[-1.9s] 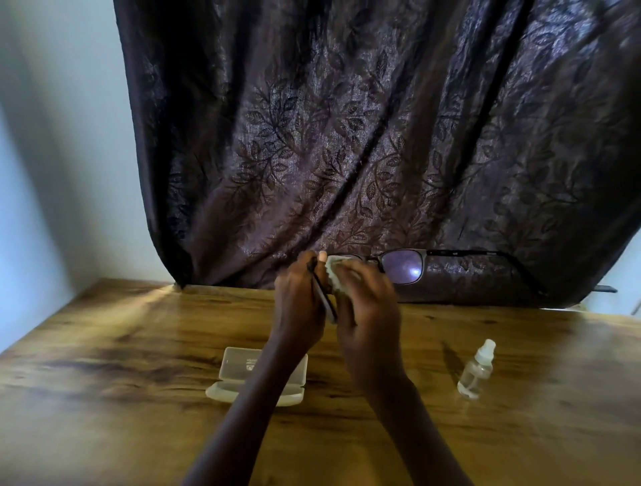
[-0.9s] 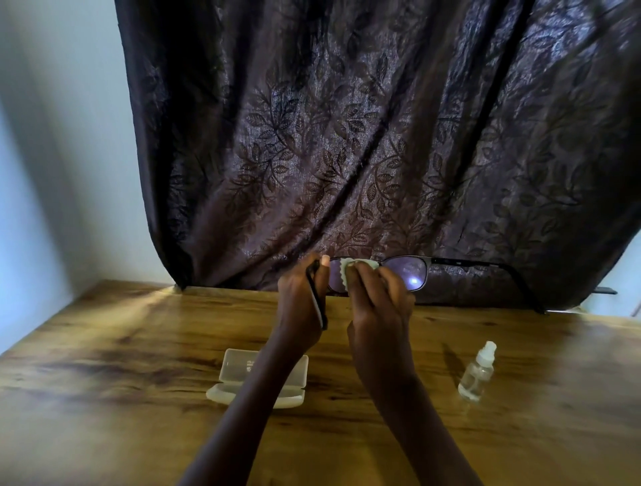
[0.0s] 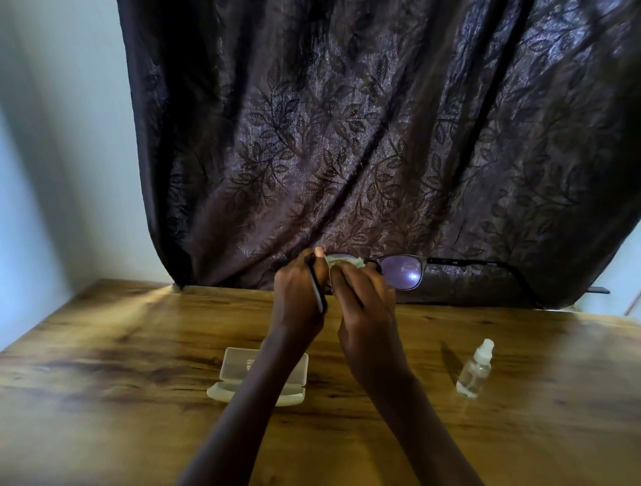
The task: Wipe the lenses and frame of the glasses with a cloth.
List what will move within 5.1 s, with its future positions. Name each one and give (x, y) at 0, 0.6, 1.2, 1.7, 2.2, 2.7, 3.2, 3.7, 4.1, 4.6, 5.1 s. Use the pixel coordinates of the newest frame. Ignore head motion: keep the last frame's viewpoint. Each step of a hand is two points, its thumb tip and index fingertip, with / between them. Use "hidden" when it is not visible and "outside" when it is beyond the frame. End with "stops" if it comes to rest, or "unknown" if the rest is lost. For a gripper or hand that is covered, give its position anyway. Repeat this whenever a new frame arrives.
black-framed glasses: (375, 264) (367, 264) (365, 265) (364, 270) (365, 271) (364, 269) (359, 268) (355, 261) (360, 264) (360, 263) (350, 264)
pale green cleaning cloth: (345, 265) (342, 275) (344, 273) (339, 280) (342, 282) (342, 284) (333, 284) (331, 282) (336, 268) (337, 266) (382, 287)
left hand: (321, 242)/(322, 274) (321, 243)/(317, 264) (318, 253)/(318, 263) (318, 245)/(315, 268) (317, 246)/(316, 276) (316, 247)/(313, 269) (319, 259)/(317, 273) (307, 248)/(310, 277) (314, 253)/(316, 263) (310, 251)/(313, 275) (299, 251)/(306, 278)
right hand: (346, 292)/(338, 265) (348, 300)/(337, 276) (350, 292)/(341, 271) (345, 306)/(334, 279) (350, 315)/(328, 281) (349, 312)/(330, 281) (342, 316)/(331, 284) (339, 314)/(327, 280) (339, 306)/(327, 267) (340, 316)/(329, 266) (395, 295)/(384, 268)

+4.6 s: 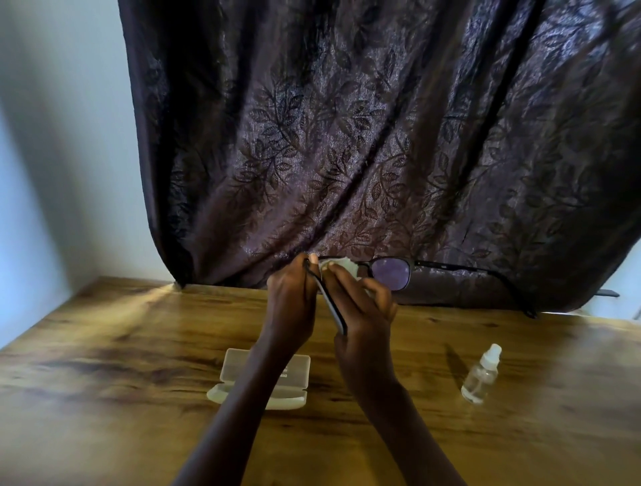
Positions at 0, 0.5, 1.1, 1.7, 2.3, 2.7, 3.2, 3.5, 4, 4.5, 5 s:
black-framed glasses: (365, 266) (355, 267) (360, 262) (356, 265) (353, 264) (357, 264) (359, 267) (345, 267) (336, 268) (324, 282) (340, 269)
pale green cleaning cloth: (340, 269) (388, 290) (387, 273) (388, 286) (378, 289) (384, 278) (382, 288) (379, 316) (364, 321) (336, 295) (364, 284)
left hand: (314, 253)/(316, 277) (302, 253)/(309, 280) (306, 251)/(317, 277) (301, 250)/(311, 283) (297, 254)/(305, 282) (302, 251)/(312, 279) (309, 264)/(311, 278) (297, 262)/(305, 286) (302, 276)/(301, 290) (321, 296)/(313, 294) (323, 275)/(316, 283)
right hand: (344, 320)/(332, 268) (402, 300)/(390, 270) (395, 308)/(381, 262) (397, 323)/(381, 276) (392, 313)/(375, 272) (398, 307)/(381, 262) (400, 305)/(386, 265) (395, 315)/(379, 298) (366, 312)/(358, 315) (363, 288)/(343, 264) (387, 282)/(374, 259)

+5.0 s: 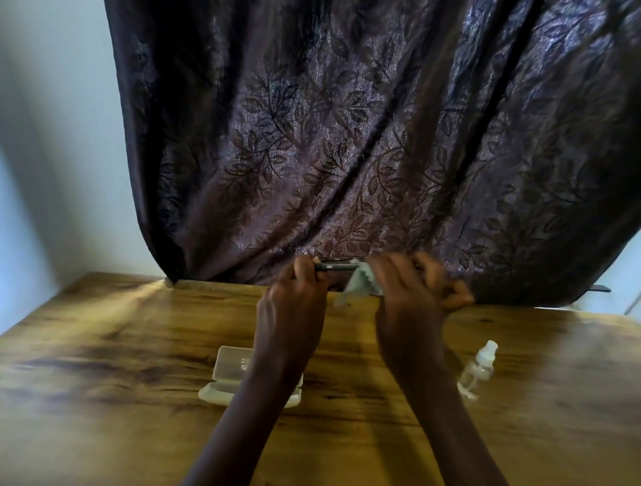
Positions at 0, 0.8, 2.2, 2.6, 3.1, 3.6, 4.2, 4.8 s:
black-framed glasses: (335, 266) (340, 268) (342, 274) (342, 284) (340, 280) (336, 275) (335, 284) (333, 284)
pale green cleaning cloth: (361, 282) (363, 285) (401, 291) (382, 302) (350, 295) (413, 296) (410, 306) (443, 284)
left hand: (318, 272)/(311, 281) (325, 271)/(316, 283) (321, 281)/(313, 290) (322, 294)/(313, 298) (337, 297)/(331, 296) (313, 289)/(305, 294) (315, 296)/(307, 297) (294, 318)/(307, 308)
right hand: (385, 280)/(371, 255) (386, 285)/(374, 261) (413, 306)/(403, 273) (401, 307)/(388, 282) (369, 301)/(356, 276) (435, 317)/(424, 284) (430, 323)/(423, 291) (461, 287)/(445, 270)

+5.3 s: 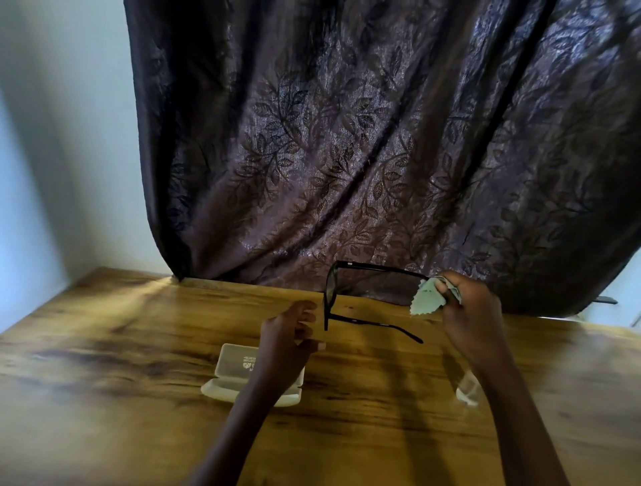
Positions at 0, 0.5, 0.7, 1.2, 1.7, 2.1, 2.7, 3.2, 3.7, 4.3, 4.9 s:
black-framed glasses: (332, 295) (330, 305) (326, 300) (314, 276) (309, 272) (321, 264) (314, 260) (315, 264) (335, 270) (325, 270) (315, 262)
pale green cleaning cloth: (433, 295) (433, 291) (462, 275) (411, 310) (333, 330) (346, 324) (409, 314) (377, 321) (358, 323) (365, 329) (403, 345)
left hand: (325, 338)/(318, 302) (324, 343)/(321, 336) (323, 348)/(317, 348) (327, 324)/(329, 326) (325, 308)/(326, 313) (339, 309)/(338, 313) (320, 295)/(322, 299) (329, 307)/(332, 309) (349, 312)/(349, 315) (336, 310)/(339, 312) (317, 305)/(320, 307)
right hand: (441, 290)/(430, 271) (441, 276)/(437, 272) (472, 261)/(468, 260) (416, 306)/(414, 284) (324, 348)/(330, 300) (372, 329)/(346, 301) (436, 315)/(413, 293) (404, 326)/(384, 305) (380, 335)/(360, 311) (390, 339)/(370, 314) (433, 353)/(402, 328)

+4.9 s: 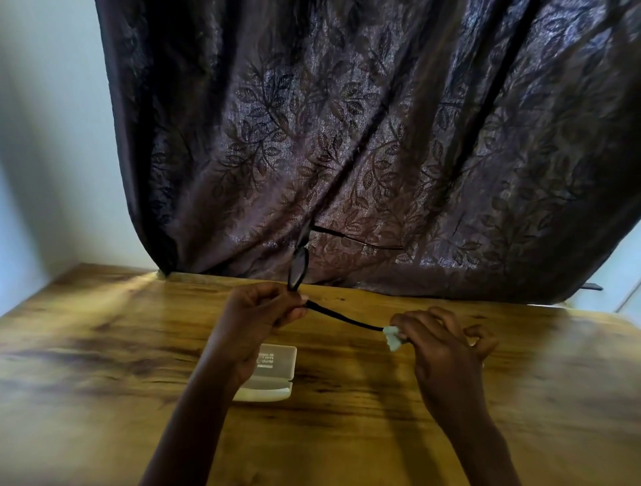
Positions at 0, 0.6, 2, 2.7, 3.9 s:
black-framed glasses: (301, 255) (337, 235) (394, 292) (391, 286) (384, 282)
pale green cleaning cloth: (393, 337) (390, 349) (348, 326) (343, 334) (383, 326)
left hand: (304, 299)/(307, 301) (303, 280)/(301, 284) (337, 306)/(327, 287) (328, 299)/(320, 285) (318, 302)/(312, 280)
right hand: (423, 344)/(392, 320) (402, 348)/(388, 327) (351, 323)/(343, 309) (341, 326)/(333, 303) (375, 319)/(374, 306)

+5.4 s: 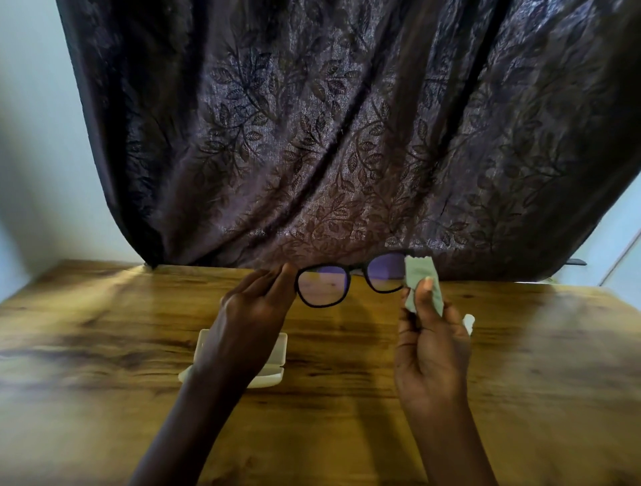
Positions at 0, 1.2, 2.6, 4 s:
black-framed glasses: (357, 272) (356, 275) (343, 295) (332, 295)
pale green cleaning cloth: (422, 281) (398, 294) (335, 266) (322, 272)
left hand: (286, 285)/(283, 267) (286, 295)/(283, 274) (303, 297)/(308, 271) (301, 292)/(295, 267)
right hand: (418, 282)/(421, 277) (398, 290)/(391, 284) (319, 257)/(315, 260) (324, 255)/(312, 254)

